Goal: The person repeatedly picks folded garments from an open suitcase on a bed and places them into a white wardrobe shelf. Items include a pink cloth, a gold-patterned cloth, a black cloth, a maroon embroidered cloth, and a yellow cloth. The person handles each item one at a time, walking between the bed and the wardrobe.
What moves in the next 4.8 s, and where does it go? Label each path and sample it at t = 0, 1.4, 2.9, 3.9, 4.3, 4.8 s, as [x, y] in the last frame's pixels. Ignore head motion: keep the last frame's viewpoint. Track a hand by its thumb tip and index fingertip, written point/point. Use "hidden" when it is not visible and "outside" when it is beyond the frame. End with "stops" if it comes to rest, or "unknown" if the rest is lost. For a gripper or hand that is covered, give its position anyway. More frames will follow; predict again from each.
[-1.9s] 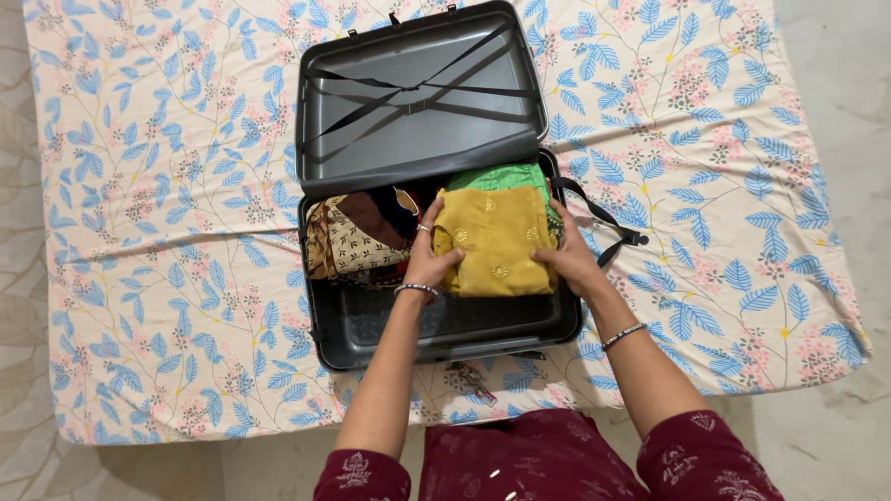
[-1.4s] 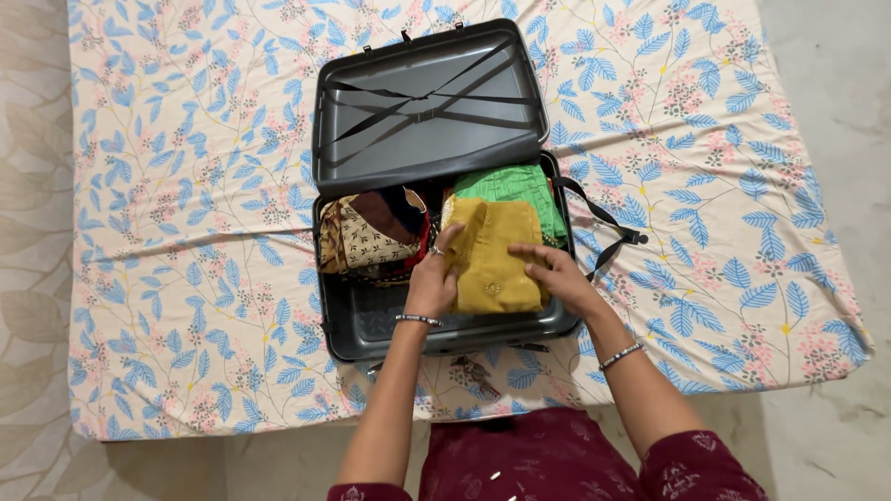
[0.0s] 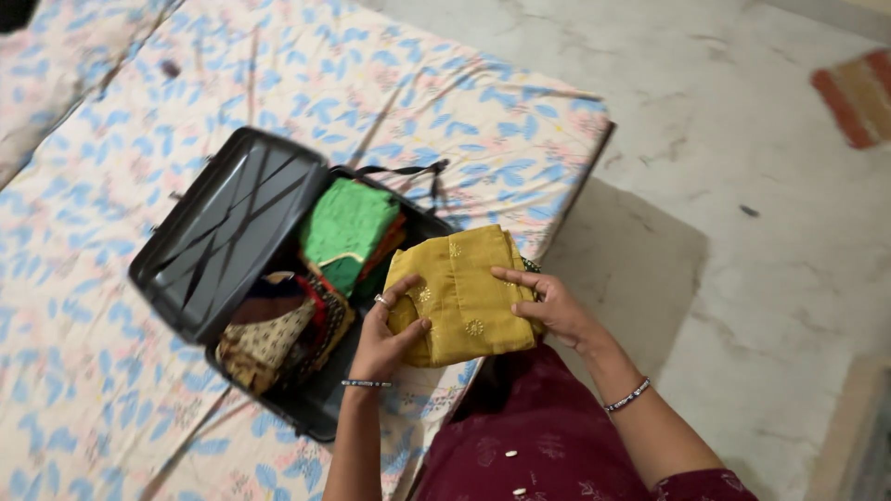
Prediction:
folded yellow embroidered cloth: [459, 295] [786, 256] outside outside hidden hidden
left hand: [429, 324]/[418, 278] [743, 259]/[766, 213] outside outside unknown
right hand: [512, 310]/[493, 272] [843, 312]/[839, 264] outside outside unknown

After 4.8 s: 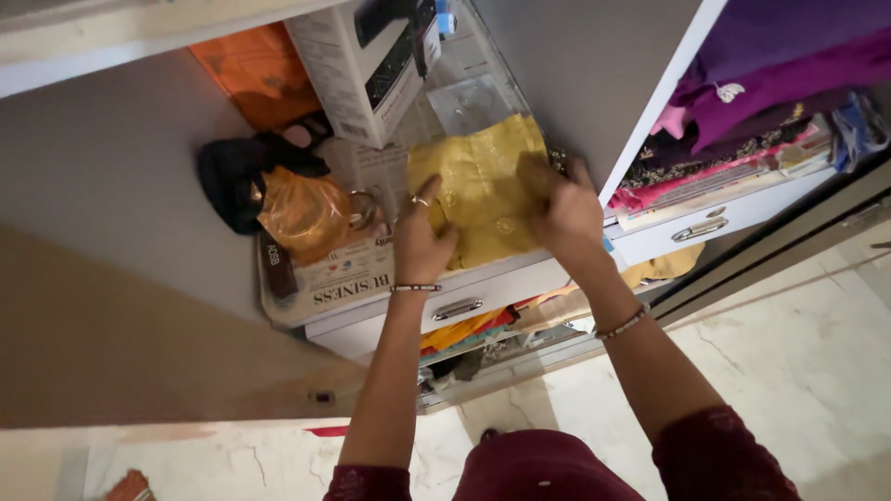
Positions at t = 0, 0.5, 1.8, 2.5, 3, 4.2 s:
folded yellow embroidered cloth: [482, 191] [492, 187] [463, 199] [463, 199] [463, 199] hidden
left hand: [450, 224]/[435, 175] [477, 188]/[466, 159] [446, 202]/[433, 168] [429, 228]/[379, 204] [424, 320]/[376, 291] outside
right hand: [544, 202]/[526, 157] [479, 185]/[471, 143] [452, 198]/[451, 153] [445, 203]/[437, 161] [428, 323]/[403, 277] outside

